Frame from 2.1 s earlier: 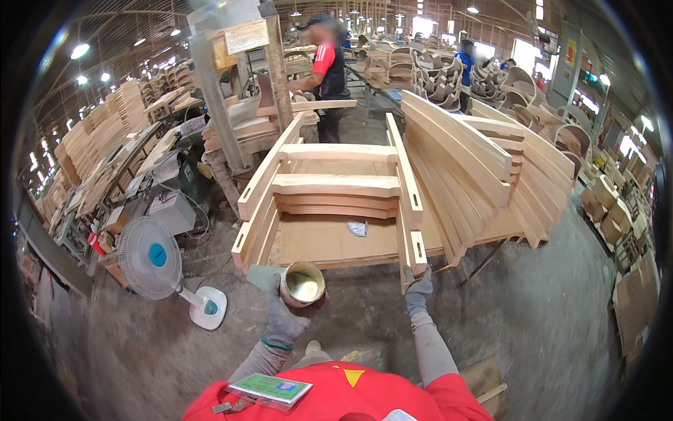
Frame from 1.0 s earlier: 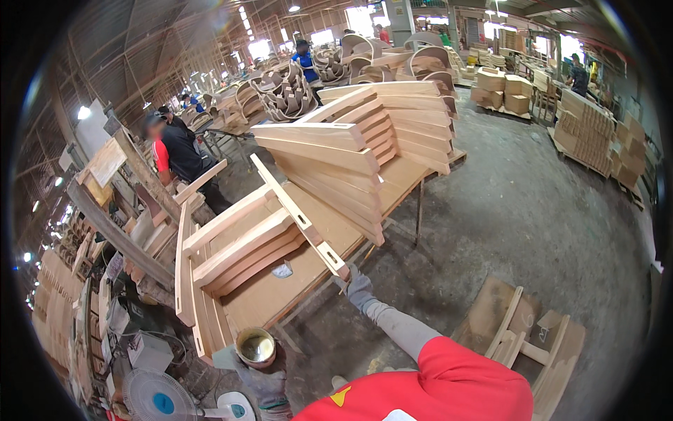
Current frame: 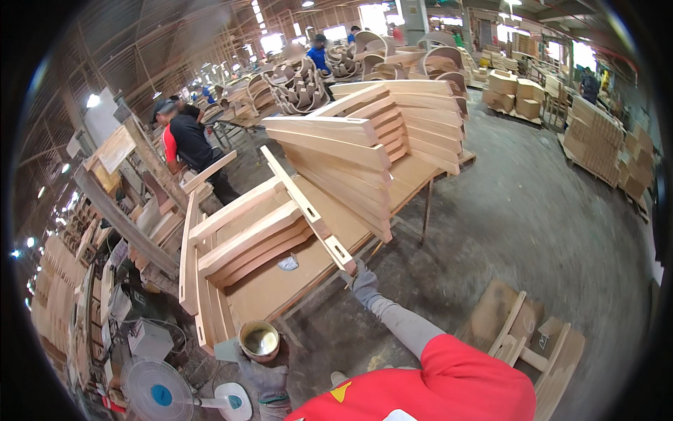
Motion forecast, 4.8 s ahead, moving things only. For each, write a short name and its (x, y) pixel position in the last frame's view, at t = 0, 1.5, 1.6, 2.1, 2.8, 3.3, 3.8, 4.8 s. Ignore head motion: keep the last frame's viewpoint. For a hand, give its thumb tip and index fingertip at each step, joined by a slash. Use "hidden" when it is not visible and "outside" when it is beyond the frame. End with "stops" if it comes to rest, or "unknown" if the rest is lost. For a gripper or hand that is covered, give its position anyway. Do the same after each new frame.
white glue cup with flat metal scraper: (259, 340) (282, 318) (275, 320) (270, 320) (274, 321) (273, 324) (275, 326) (287, 321)
thin wooden glue stick: (364, 263) (330, 304) (326, 317) (331, 314) (332, 318) (328, 321) (334, 337) (323, 327)
left hand: (237, 345)/(251, 329) (252, 318)/(261, 303) (249, 319)/(257, 304) (241, 319)/(252, 304) (266, 328)/(248, 316) (245, 322)/(253, 309) (249, 328)/(251, 312) (303, 331)/(276, 308)
right hand: (337, 274)/(356, 257) (311, 315)/(305, 303) (309, 325)/(303, 316) (309, 320)/(307, 313) (311, 322)/(308, 314) (304, 321)/(306, 318) (317, 340)/(317, 337) (309, 330)/(302, 321)

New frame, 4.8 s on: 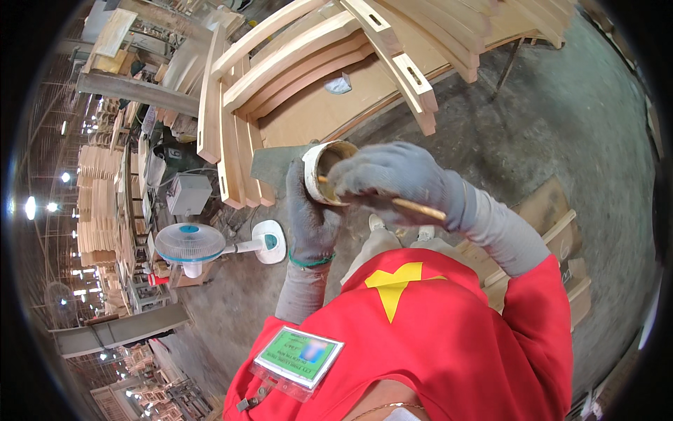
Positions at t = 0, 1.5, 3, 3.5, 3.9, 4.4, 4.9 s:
white glue cup with flat metal scraper: (327, 172) (336, 177) (349, 175) (340, 185) (334, 187) (301, 207) (234, 234)
thin wooden glue stick: (383, 198) (417, 156) (442, 195) (425, 205) (423, 210) (510, 165) (463, 115)
left hand: (349, 188)/(314, 152) (301, 178)/(324, 159) (338, 173)/(335, 152) (305, 184)/(324, 157) (306, 186)/(319, 161) (271, 210)/(291, 188) (217, 244)/(222, 222)
right hand: (358, 199)/(349, 185) (390, 177)/(386, 167) (412, 198)/(413, 189) (400, 198)/(408, 194) (420, 216)/(420, 216) (500, 161)/(498, 137) (439, 115)/(457, 92)

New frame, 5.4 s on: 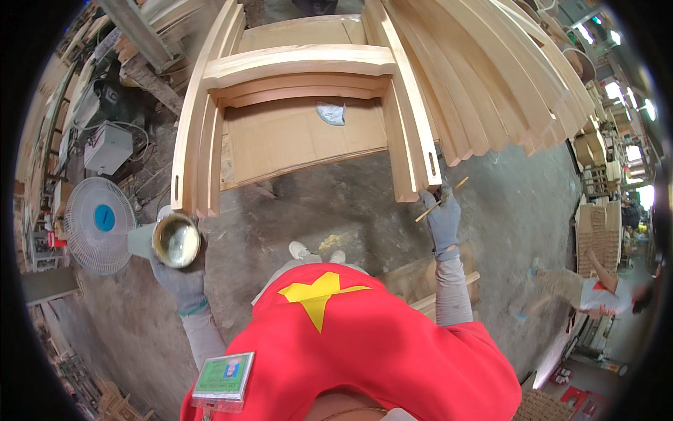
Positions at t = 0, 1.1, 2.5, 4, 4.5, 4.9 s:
white glue cup with flat metal scraper: (175, 240) (144, 236) (119, 230) (178, 312) (182, 314) (183, 317)
thin wooden glue stick: (442, 199) (275, 155) (166, 168) (182, 158) (179, 161) (181, 164)
left hand: (151, 243)/(163, 217) (119, 259)/(130, 224) (110, 266)/(101, 237) (174, 317)/(168, 316) (179, 342)/(169, 321) (181, 345)/(172, 325)
right hand: (424, 192)/(434, 182) (273, 161)/(267, 144) (170, 165)/(161, 156) (174, 158)/(177, 155) (174, 171)/(180, 165) (182, 178)/(183, 172)

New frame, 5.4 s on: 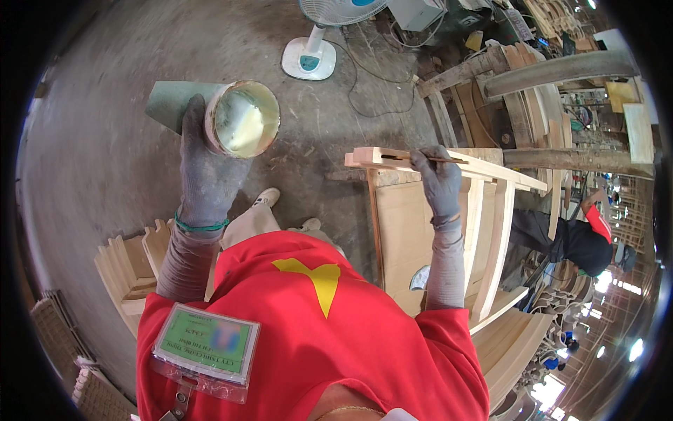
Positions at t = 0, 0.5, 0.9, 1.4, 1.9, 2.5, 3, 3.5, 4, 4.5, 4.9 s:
white glue cup with flat metal scraper: (241, 119) (237, 115) (250, 100) (403, 187) (448, 300) (430, 368) (432, 317) (429, 277) (433, 269) stops
thin wooden glue stick: (424, 159) (421, 157) (445, 172) (436, 286) (395, 397) (379, 418) (387, 407) (368, 392) (376, 391) (379, 389) (371, 389)
left hand: (213, 118)/(225, 96) (238, 128)/(214, 95) (249, 106)/(240, 74) (389, 131)/(425, 155) (439, 280)/(465, 254) (434, 355)/(450, 347) (447, 307)/(448, 307) (447, 258)/(443, 272) (450, 251)/(448, 263) stops
right hand: (413, 155)/(413, 154) (411, 153)/(415, 154) (436, 170)/(437, 162) (424, 257)/(441, 260) (382, 389)/(396, 398) (377, 411)/(384, 420) (391, 409)/(389, 407) (375, 384)/(368, 384) (383, 383)/(377, 383) (385, 382)/(380, 381) (379, 381)/(370, 382)

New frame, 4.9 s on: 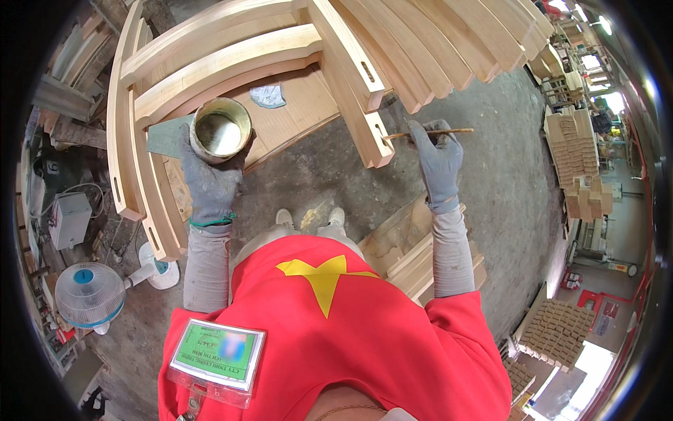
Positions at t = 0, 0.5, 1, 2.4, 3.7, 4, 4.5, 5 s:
white glue cup with flat metal scraper: (220, 131) (213, 135) (209, 135) (320, 95) (536, 84) (530, 50) (527, 44) (542, 84)
thin wooden glue stick: (429, 133) (411, 127) (413, 131) (472, 200) (566, 165) (568, 102) (551, 52) (557, 88)
left hand: (186, 130)/(209, 111) (183, 136)/(202, 115) (175, 139)/(197, 115) (291, 73)/(318, 69) (535, 95)/(536, 74) (526, 38)/(527, 38) (533, 46)/(519, 30) (544, 93)/(544, 93)
right hand: (413, 126)/(418, 134) (392, 126)/(398, 128) (394, 131)/(402, 132) (464, 195)/(469, 186) (564, 161)/(565, 160) (565, 100)/(566, 97) (546, 52)/(548, 47) (552, 93)/(560, 89)

